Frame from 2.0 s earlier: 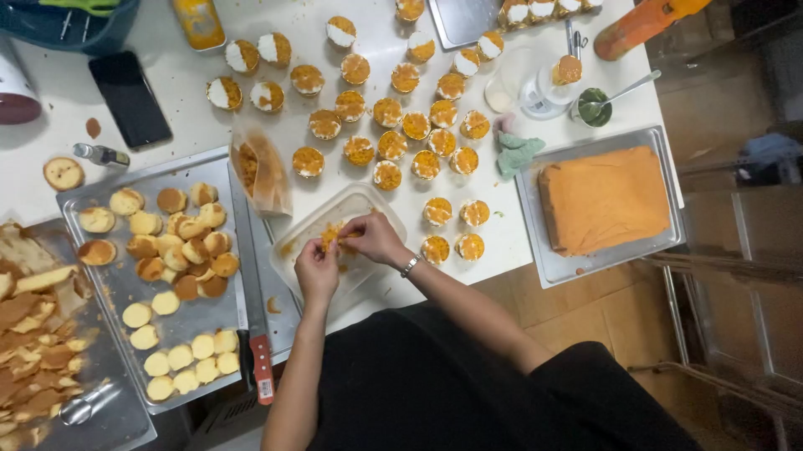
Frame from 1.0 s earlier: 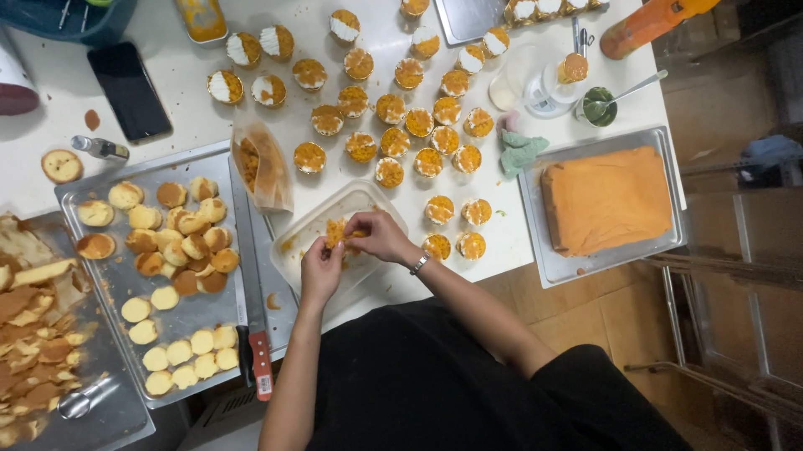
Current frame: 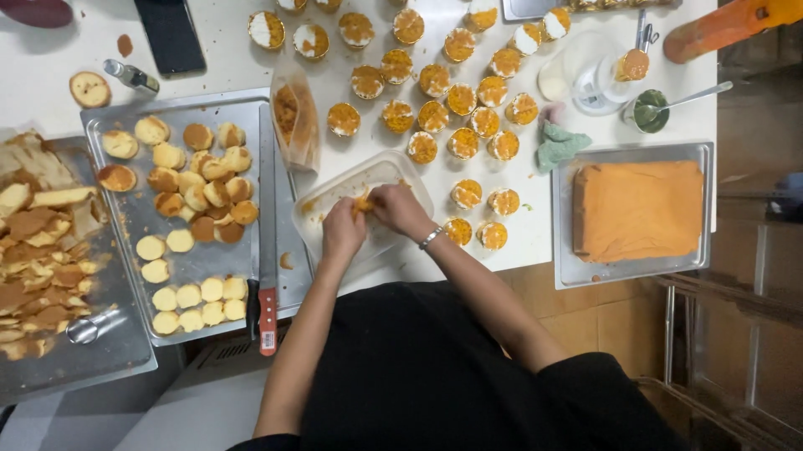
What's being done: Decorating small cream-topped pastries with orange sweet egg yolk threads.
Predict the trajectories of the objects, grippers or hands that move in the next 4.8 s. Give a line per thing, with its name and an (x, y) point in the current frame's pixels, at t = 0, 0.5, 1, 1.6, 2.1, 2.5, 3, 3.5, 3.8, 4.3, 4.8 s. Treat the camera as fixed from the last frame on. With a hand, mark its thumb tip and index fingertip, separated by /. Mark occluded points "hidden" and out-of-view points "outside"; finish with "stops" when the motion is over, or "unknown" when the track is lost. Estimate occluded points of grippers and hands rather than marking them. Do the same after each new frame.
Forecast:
right hand: (375, 207)/(372, 201) (373, 206)/(370, 189) (375, 204)/(369, 192) (373, 203)/(372, 195) (376, 203)/(375, 196) (377, 205)/(377, 195) (378, 199)/(386, 189) (376, 199)/(383, 187) (374, 205)/(378, 190) (378, 202)/(381, 188) (385, 199)/(385, 187)

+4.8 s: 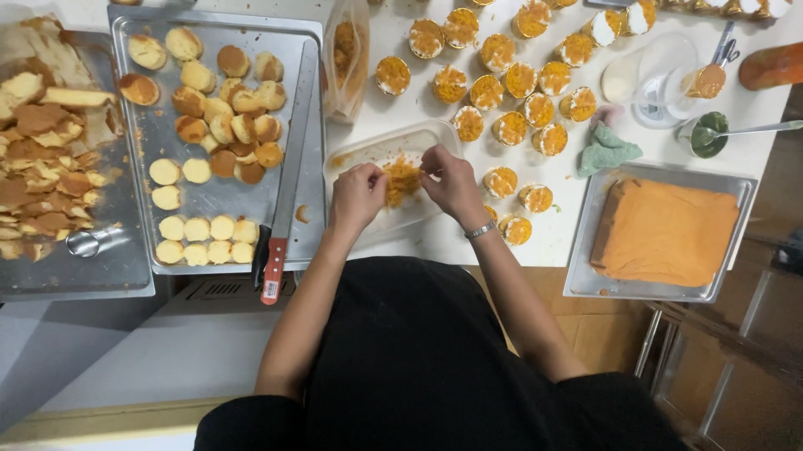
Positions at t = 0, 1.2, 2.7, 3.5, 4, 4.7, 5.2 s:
right hand: (422, 174)/(425, 161) (418, 173)/(421, 168) (412, 180)/(415, 175) (413, 172)/(415, 169) (404, 186)/(399, 170) (417, 177)/(415, 170) (399, 182)/(400, 172)

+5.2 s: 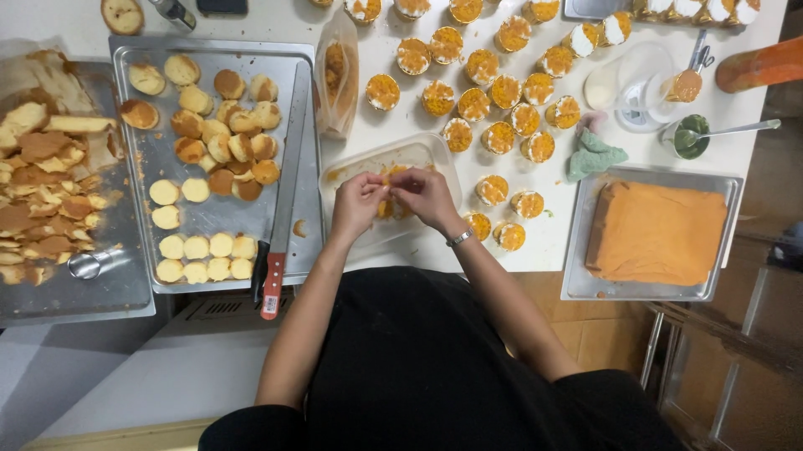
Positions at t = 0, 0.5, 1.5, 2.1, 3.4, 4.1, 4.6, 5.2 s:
left hand: (386, 187)/(387, 182) (383, 186)/(382, 186) (393, 189)/(388, 186) (374, 187)/(372, 186) (395, 192)/(388, 184) stops
right hand: (392, 192)/(393, 182) (415, 179)/(414, 173) (405, 181)/(413, 170) (419, 184)/(422, 177) (406, 188)/(407, 186) (410, 184)/(409, 175) (408, 186)/(407, 181) (405, 191)/(406, 185)

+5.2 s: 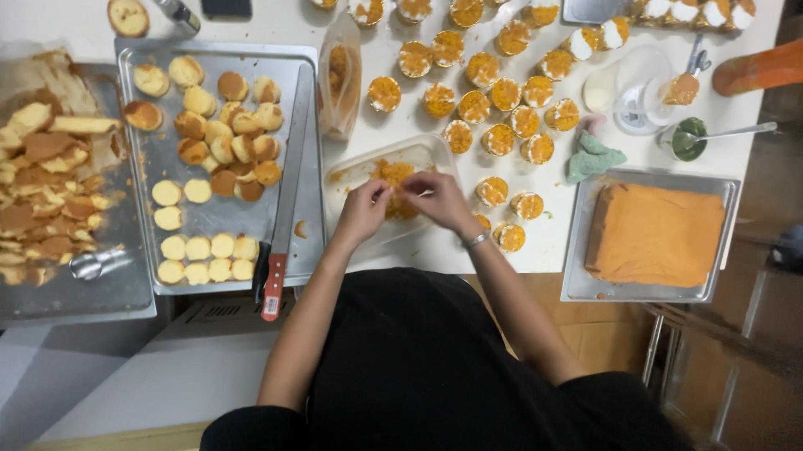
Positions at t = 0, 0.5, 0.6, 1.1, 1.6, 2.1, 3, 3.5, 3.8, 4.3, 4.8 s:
right hand: (405, 193)/(406, 188) (408, 188)/(409, 182) (415, 184)/(416, 179) (409, 185)/(409, 180) (409, 187)/(411, 182) (399, 188)/(396, 173) (407, 183)/(404, 169) (407, 180)/(411, 163) (412, 181)/(413, 165) (412, 180)/(409, 177) (418, 183)/(413, 179)

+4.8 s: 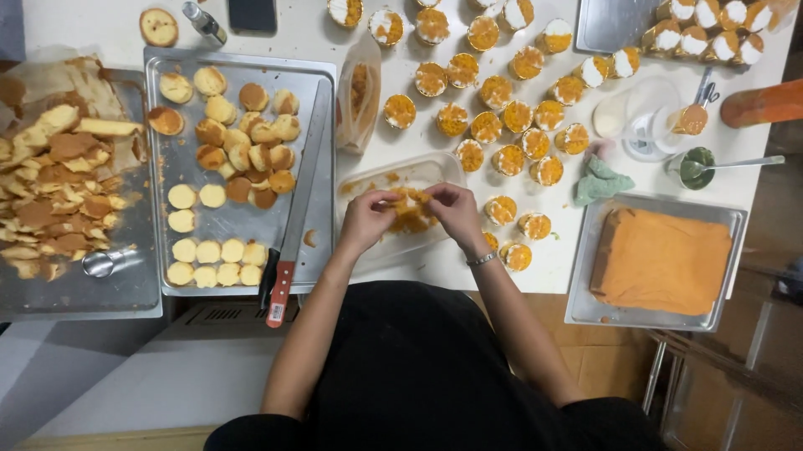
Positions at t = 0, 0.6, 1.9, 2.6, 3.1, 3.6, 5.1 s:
right hand: (429, 201)/(424, 197) (408, 209)/(408, 199) (412, 201)/(414, 184) (418, 196)/(422, 190) (416, 196)/(420, 190) (414, 202)/(415, 195) (407, 193)/(407, 189)

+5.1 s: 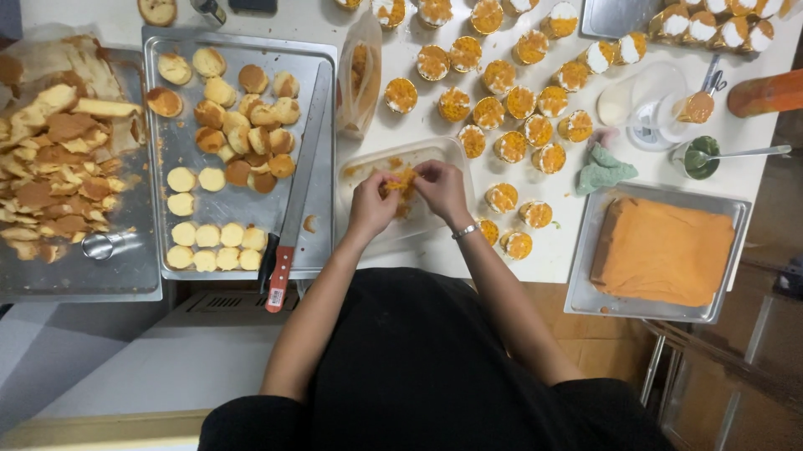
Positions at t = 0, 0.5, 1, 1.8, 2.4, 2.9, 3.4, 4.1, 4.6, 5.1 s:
left hand: (396, 188)/(395, 179) (399, 182)/(396, 174) (405, 187)/(401, 173) (400, 197)/(400, 194) (404, 184)/(402, 175) (403, 189)/(404, 190) (402, 191)/(402, 192) (410, 197)/(403, 199) (405, 196)/(403, 196) (403, 199)/(398, 201)
right hand: (413, 179)/(413, 175) (415, 183)/(414, 174) (421, 185)/(417, 177) (416, 187)/(416, 183) (413, 191)/(410, 177) (409, 191)/(414, 179) (420, 190)/(419, 179) (415, 198)/(411, 191) stops

